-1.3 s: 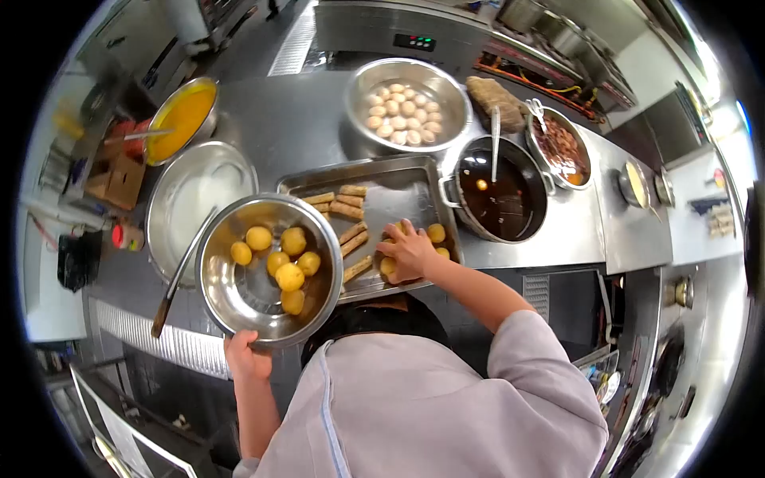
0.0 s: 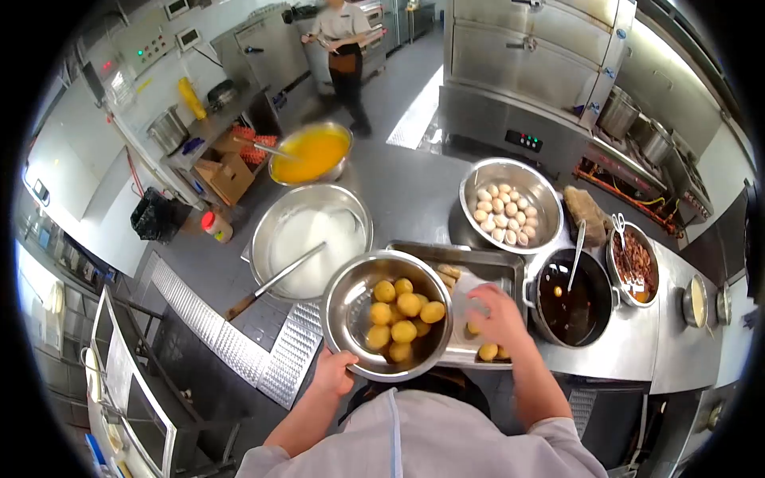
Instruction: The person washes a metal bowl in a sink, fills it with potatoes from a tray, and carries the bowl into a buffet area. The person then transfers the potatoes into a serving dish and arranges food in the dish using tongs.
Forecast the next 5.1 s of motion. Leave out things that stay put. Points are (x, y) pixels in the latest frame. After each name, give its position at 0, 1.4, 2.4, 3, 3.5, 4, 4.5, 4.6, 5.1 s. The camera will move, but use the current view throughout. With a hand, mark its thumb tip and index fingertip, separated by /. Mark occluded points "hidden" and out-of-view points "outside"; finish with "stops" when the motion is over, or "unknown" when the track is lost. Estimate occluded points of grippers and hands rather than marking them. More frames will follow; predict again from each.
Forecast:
steel bowl of potatoes: (386, 315) (374, 318) (374, 310) (383, 307) (367, 331) (267, 420) (186, 446) (176, 433) (131, 355)
handful of yellow potatoes: (493, 351) (484, 336) (493, 312) (407, 301) hidden hidden hidden hidden hidden
small yellow potato: hidden hidden (482, 321) (482, 321) (459, 306) hidden hidden hidden hidden
left hand: (355, 356)/(350, 328) (340, 360)/(338, 334) (341, 352)/(339, 327) (348, 347)/(346, 320) (345, 383)/(334, 364) (277, 462)/(260, 441) (206, 474)/(198, 464) (194, 461)/(187, 453) (137, 378)/(136, 374)
right hand: (463, 317)/(465, 296) (485, 348)/(484, 325) (488, 317)/(497, 301) (448, 285)/(450, 266) (460, 319)/(458, 298) (242, 411)/(222, 394) (186, 370)/(187, 367) (180, 356)/(181, 355) (157, 300)/(159, 300)

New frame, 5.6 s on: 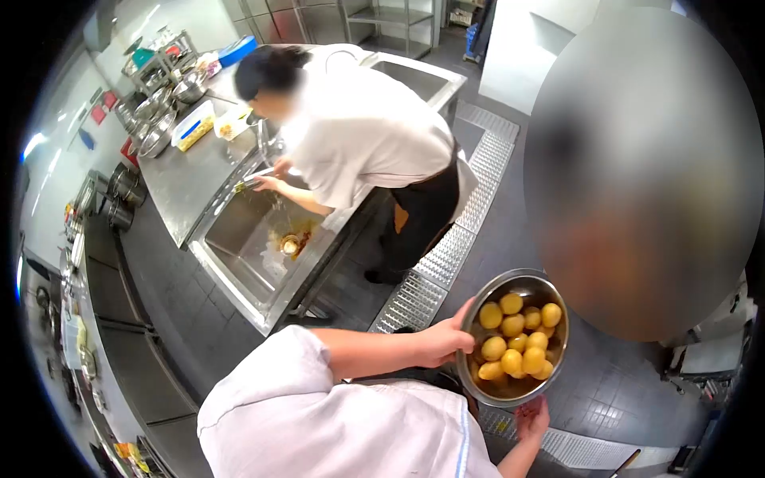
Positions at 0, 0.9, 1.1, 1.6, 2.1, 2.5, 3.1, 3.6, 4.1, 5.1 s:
steel bowl of potatoes: (513, 338) (699, 324) (725, 337) (686, 442) hidden hidden hidden hidden hidden hidden
left hand: (472, 350)/(481, 302) (698, 308)/(693, 303) (731, 308)/(725, 308) (716, 390)/(716, 389) unknown
right hand: (544, 396)/(536, 393) (690, 352)/(688, 353) (713, 361)/(711, 364) (678, 448)/(676, 448) unknown

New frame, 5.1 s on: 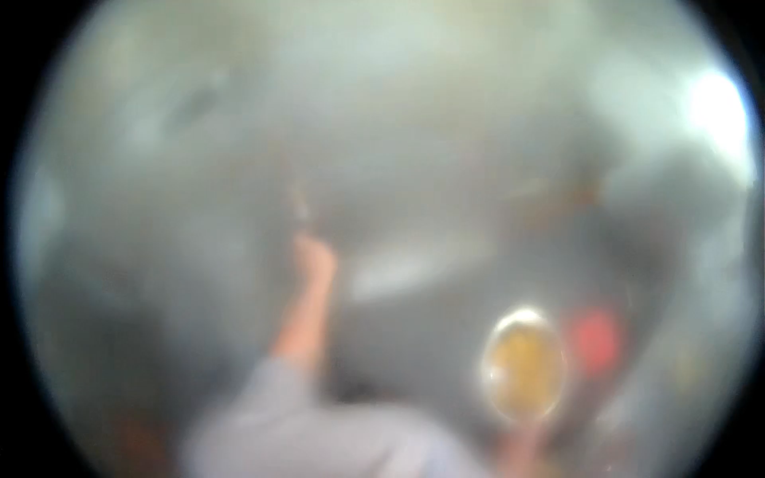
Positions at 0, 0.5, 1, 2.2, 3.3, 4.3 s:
steel bowl of potatoes: (525, 367) (507, 329) (301, 433) (123, 267) (188, 98) (230, 45)
steel steamer cabinet door: (335, 269) (381, 239) (381, 239) hidden hidden hidden
left hand: (311, 222)/(303, 219) (370, 306)/(365, 299) (312, 428)/(294, 409) (128, 360)/(127, 358) (167, 161)/(169, 163) (201, 93)/(201, 96)
right hand: (521, 401)/(522, 390) (524, 335)/(519, 334) (349, 419)/(352, 420) (133, 261)/(137, 258) (192, 95)/(193, 97) (233, 43)/(233, 45)

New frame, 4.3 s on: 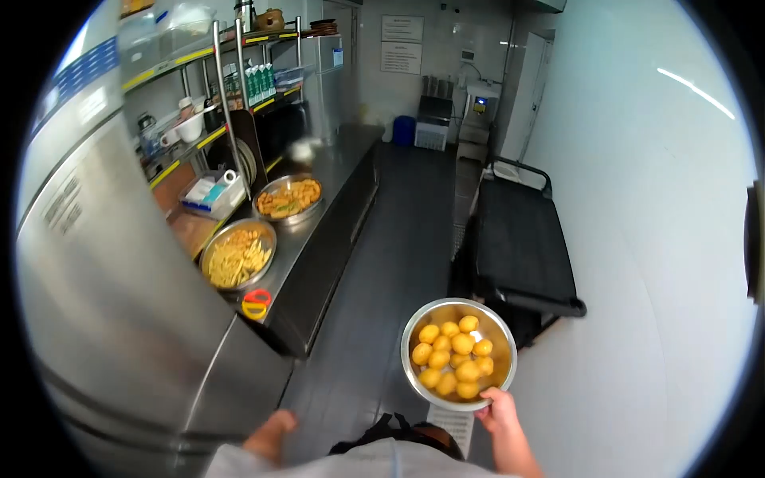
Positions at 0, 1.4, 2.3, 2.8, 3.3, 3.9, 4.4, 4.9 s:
steel bowl of potatoes: (459, 354) (405, 100) (364, 77) (326, 80) (300, 83) (263, 91) (234, 104) (212, 108)
left hand: (298, 419)/(295, 416) (394, 101)/(395, 106) (361, 77)/(361, 81) (323, 84)/(321, 87) (300, 103)/(298, 106) (269, 116)/(269, 120) (236, 123)/(236, 125) (203, 120)/(202, 122)
right hand: (481, 391)/(477, 386) (418, 100)/(418, 103) (373, 76)/(371, 78) (335, 76)/(334, 78) (307, 81)/(306, 82) (269, 89)/(269, 90) (239, 102)/(239, 103) (217, 106)/(217, 106)

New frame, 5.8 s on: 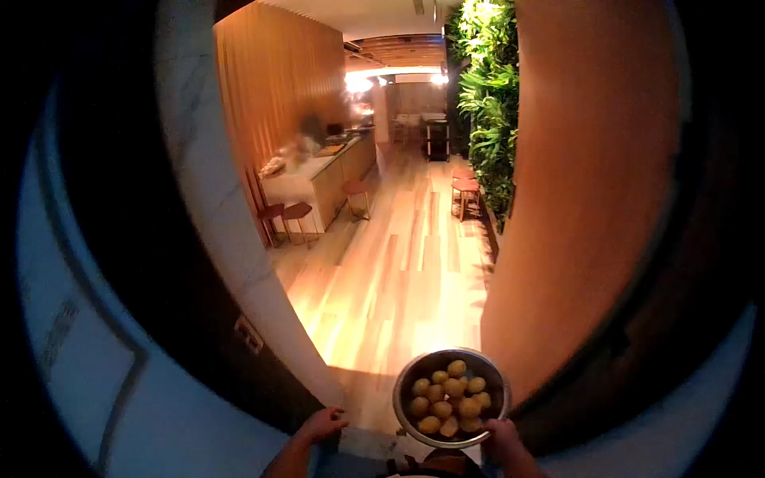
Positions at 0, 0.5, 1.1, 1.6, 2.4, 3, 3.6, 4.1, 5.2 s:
steel bowl of potatoes: (452, 398) (394, 232) (348, 202) (313, 189) (278, 176) (276, 180) (265, 191) (227, 198) (163, 205)
left hand: (348, 420)/(342, 411) (338, 368)/(333, 373) (308, 226)/(305, 225) unknown
right hand: (485, 421)/(483, 424) (415, 240)/(414, 240) (361, 202)/(362, 205) unknown

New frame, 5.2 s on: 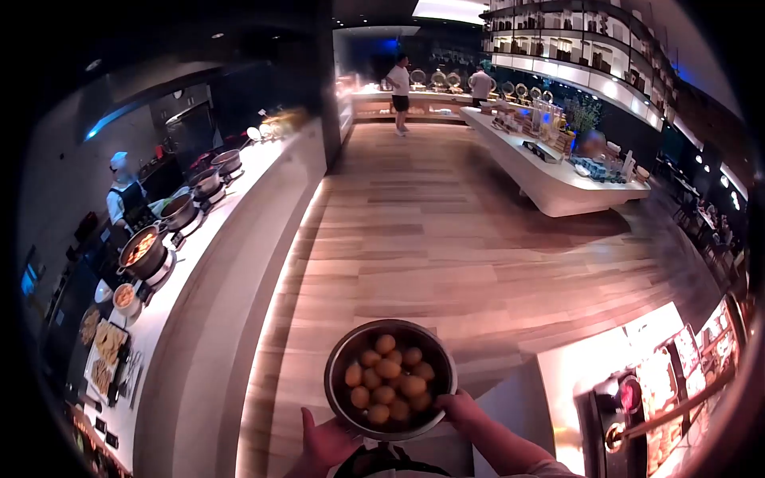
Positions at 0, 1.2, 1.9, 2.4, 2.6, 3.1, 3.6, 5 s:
steel bowl of potatoes: (391, 379) (401, 144) (414, 123) (428, 101) (436, 100) (443, 99) (444, 96) (438, 90)
left hand: (310, 408)/(361, 405) (390, 157)/(391, 157) (406, 122)/(406, 125) (422, 103)/(426, 106) (429, 101)/(432, 104) (437, 99)/(438, 101) (439, 96)/(440, 97) (436, 89)/(436, 90)
right hand: (436, 402)/(430, 391) (421, 141)/(416, 147) (456, 164)/(455, 165) (430, 105)/(429, 105) (437, 102)/(433, 103) (452, 112)/(452, 114) (459, 123)/(458, 124) (455, 110)/(455, 112)

